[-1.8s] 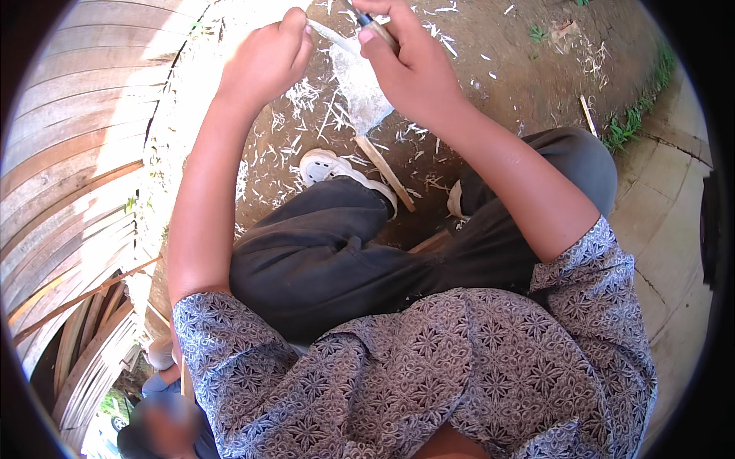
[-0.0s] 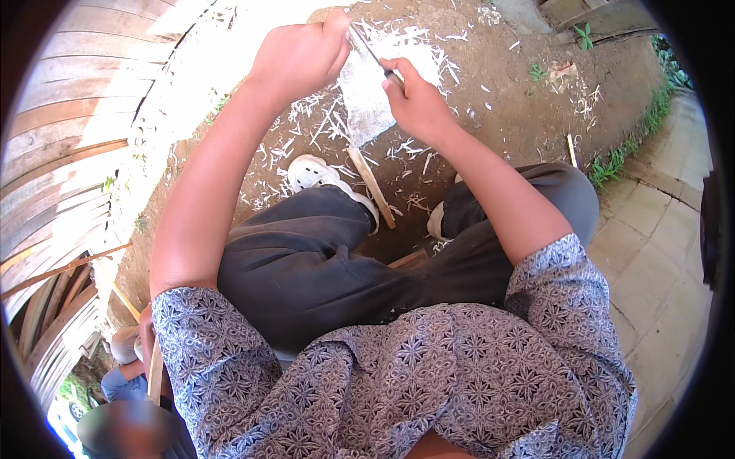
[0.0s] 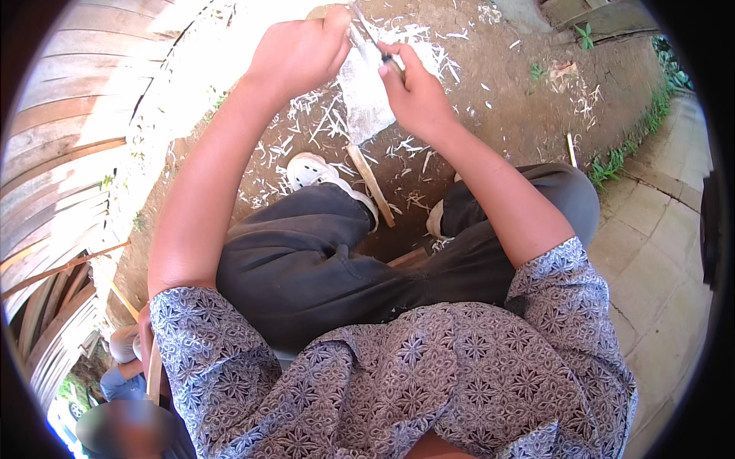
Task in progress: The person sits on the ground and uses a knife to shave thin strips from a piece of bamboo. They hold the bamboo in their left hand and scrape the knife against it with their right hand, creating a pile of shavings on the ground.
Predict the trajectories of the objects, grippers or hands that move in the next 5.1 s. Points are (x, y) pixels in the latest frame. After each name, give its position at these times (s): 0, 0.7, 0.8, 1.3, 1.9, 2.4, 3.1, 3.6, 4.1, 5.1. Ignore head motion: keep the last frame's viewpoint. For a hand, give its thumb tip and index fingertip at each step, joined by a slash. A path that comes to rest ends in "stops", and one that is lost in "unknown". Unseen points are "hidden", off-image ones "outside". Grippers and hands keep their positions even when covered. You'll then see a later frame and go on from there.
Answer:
small knife with dark handle: (379, 49) (383, 57) (386, 39) (388, 67) (386, 50) (395, 29) (390, 53) (397, 31) (406, 44) (408, 22)
thin pale bamboo strip: (357, 39) (361, 37) (359, 33) (359, 35) (352, 31) (353, 33) (368, 35) (351, 26) (363, 22) (355, 24)
left hand: (344, 28)/(333, 20) (339, 28)/(326, 21) (338, 26)/(325, 19) (333, 27)/(321, 17) (329, 26)/(315, 21) (338, 26)/(323, 21) (344, 27)/(329, 23) (336, 25)/(324, 22) (339, 24)/(327, 20) (342, 27)/(329, 25)
right hand: (388, 67)/(390, 48) (385, 62)/(389, 45) (388, 56)/(390, 39) (385, 69)/(389, 55) (389, 65)/(387, 45) (394, 54)/(391, 29) (388, 63)/(388, 35) (393, 56)/(394, 21) (393, 69)/(391, 38) (394, 50)/(399, 18)

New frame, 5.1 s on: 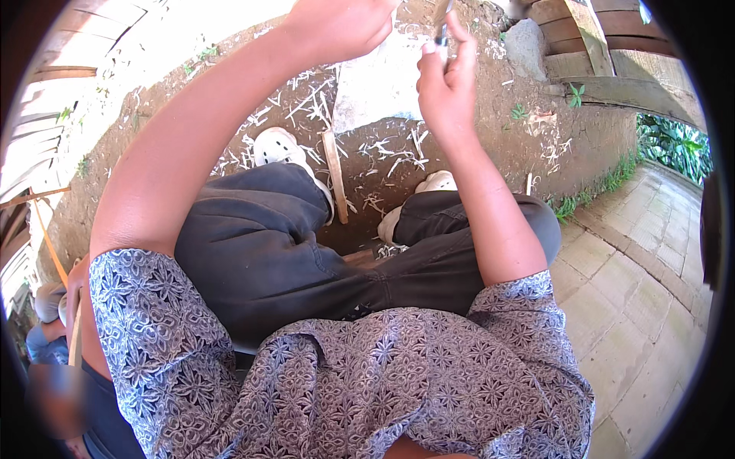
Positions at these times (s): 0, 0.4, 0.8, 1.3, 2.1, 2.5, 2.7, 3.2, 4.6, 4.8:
small knife with dark handle: (442, 34) (432, 36) (413, 41) (387, 86) (375, 89) (369, 83) (375, 87) (372, 79) (396, 80) (398, 77)
thin pale bamboo strip: (396, 17) (396, 22) (390, 27) (385, 38) (374, 94) (361, 99) (360, 95) (370, 87) (382, 45) (375, 42)
left hand: (383, 15)/(370, 7) (382, 14)/(370, 7) (378, 10)/(367, 3) (376, 24)/(355, 20) (366, 114)/(339, 107) (363, 115)/(338, 116) (366, 103)/(344, 103) (369, 100)/(346, 100) (390, 17)/(365, 30) (383, 13)/(355, 34)
right hand: (419, 54)/(435, 27) (417, 54)/(432, 28) (408, 63)/(410, 43) (390, 102)/(388, 86) (385, 106)/(379, 100) (377, 86)/(382, 94) (384, 90)/(398, 97) (383, 85)/(397, 94) (399, 92)/(397, 70) (399, 87)/(399, 62)

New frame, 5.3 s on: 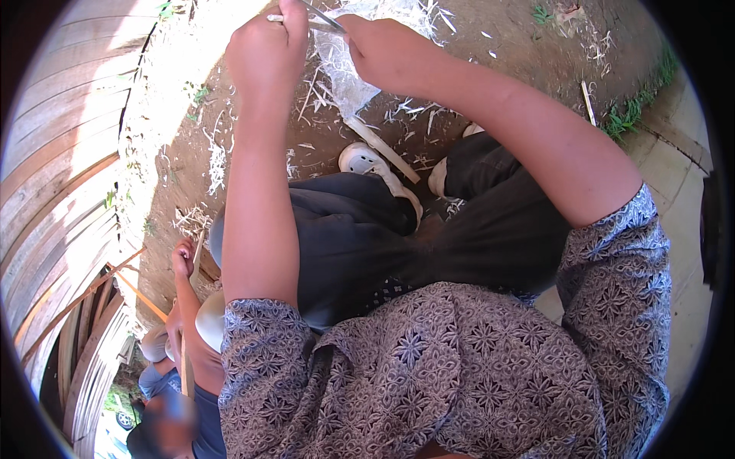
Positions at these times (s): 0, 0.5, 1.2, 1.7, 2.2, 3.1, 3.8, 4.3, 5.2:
small knife with dark handle: (333, 23) (373, 47) (376, 49) (353, 48) (370, 53) (375, 60) (373, 47) (388, 56) (372, 55)
thin pale bamboo strip: (315, 25) (332, 30) (343, 27) (341, 55) (344, 81) (358, 90) (355, 84) (369, 91) (349, 83)
left hand: outside/(282, 27) outside/(293, 28) outside/(302, 23) (326, 45)/(315, 71) (333, 90)/(326, 119) (366, 100)/(353, 126) (363, 96)/(353, 122) (382, 101)/(365, 129) (350, 87)/(339, 117)
right hand: (348, 41)/(344, 30) (395, 72)/(398, 76) (390, 69)/(390, 67) (386, 71)/(382, 68) (396, 77)/(393, 70) (408, 80)/(403, 72) (405, 68)/(403, 65) (414, 73)/(413, 69) (414, 81)/(412, 81)

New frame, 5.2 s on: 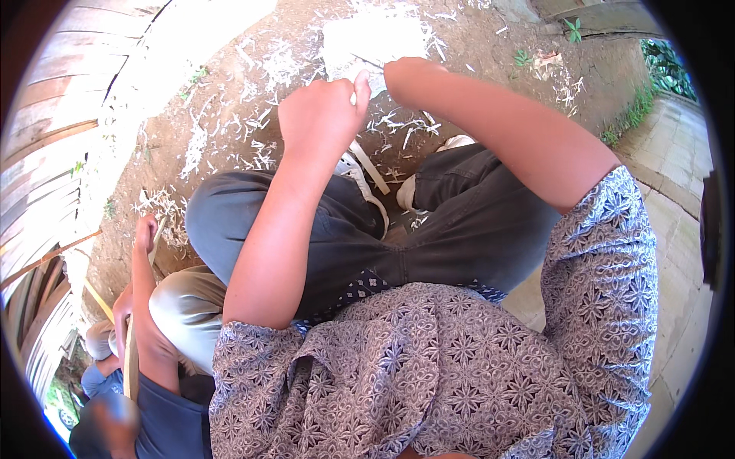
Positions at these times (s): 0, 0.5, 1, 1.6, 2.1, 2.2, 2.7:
small knife with dark handle: (376, 64) (363, 59) (380, 68) (377, 60) (387, 73) (387, 77) (376, 74)
left hand: (362, 77)/(341, 106) (360, 81)/(342, 100) (350, 69)/(332, 94) (368, 81)/(352, 93) (369, 75)/(350, 94) (371, 77)/(351, 98) (368, 86)/(351, 106)
right hand: (408, 92)/(404, 93) (387, 101)/(383, 91) (412, 93)/(406, 92) (395, 91)/(394, 86) (406, 88)/(407, 78) (409, 94)/(406, 82) (411, 94)/(392, 78)

